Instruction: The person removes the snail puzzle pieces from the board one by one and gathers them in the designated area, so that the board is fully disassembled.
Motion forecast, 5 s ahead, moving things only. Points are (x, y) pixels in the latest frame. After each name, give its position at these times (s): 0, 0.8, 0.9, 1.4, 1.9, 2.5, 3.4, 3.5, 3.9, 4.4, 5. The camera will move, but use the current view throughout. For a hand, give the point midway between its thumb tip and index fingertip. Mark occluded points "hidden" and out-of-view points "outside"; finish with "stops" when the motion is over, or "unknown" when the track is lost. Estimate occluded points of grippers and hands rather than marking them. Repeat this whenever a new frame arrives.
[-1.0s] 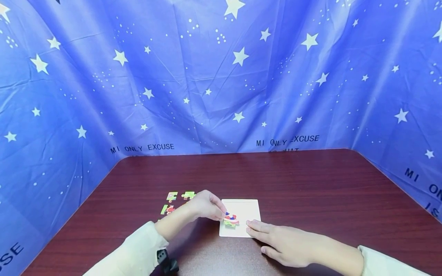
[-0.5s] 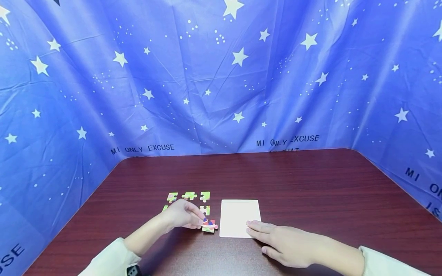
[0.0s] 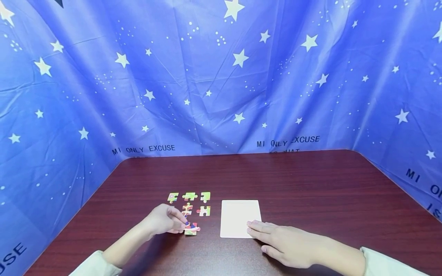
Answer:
purple, red and green puzzle piece: (191, 228) (185, 227) (185, 226) (180, 227) stops
green and pink corner puzzle piece: hidden hidden hidden hidden hidden hidden (254, 226) (254, 226) (246, 224) (239, 225) (239, 225)
left hand: (187, 228) (183, 229) (182, 229) (188, 219) (230, 219) (244, 231) (257, 228) (257, 228) (248, 225) (241, 225) (242, 225)

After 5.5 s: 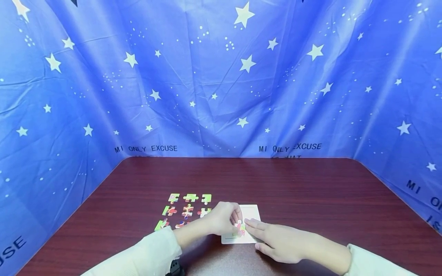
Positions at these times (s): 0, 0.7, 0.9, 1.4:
green and pink corner puzzle piece: (240, 228) (222, 229) (210, 229) (206, 230)
left hand: (243, 230) (223, 225) (213, 226) (209, 228)

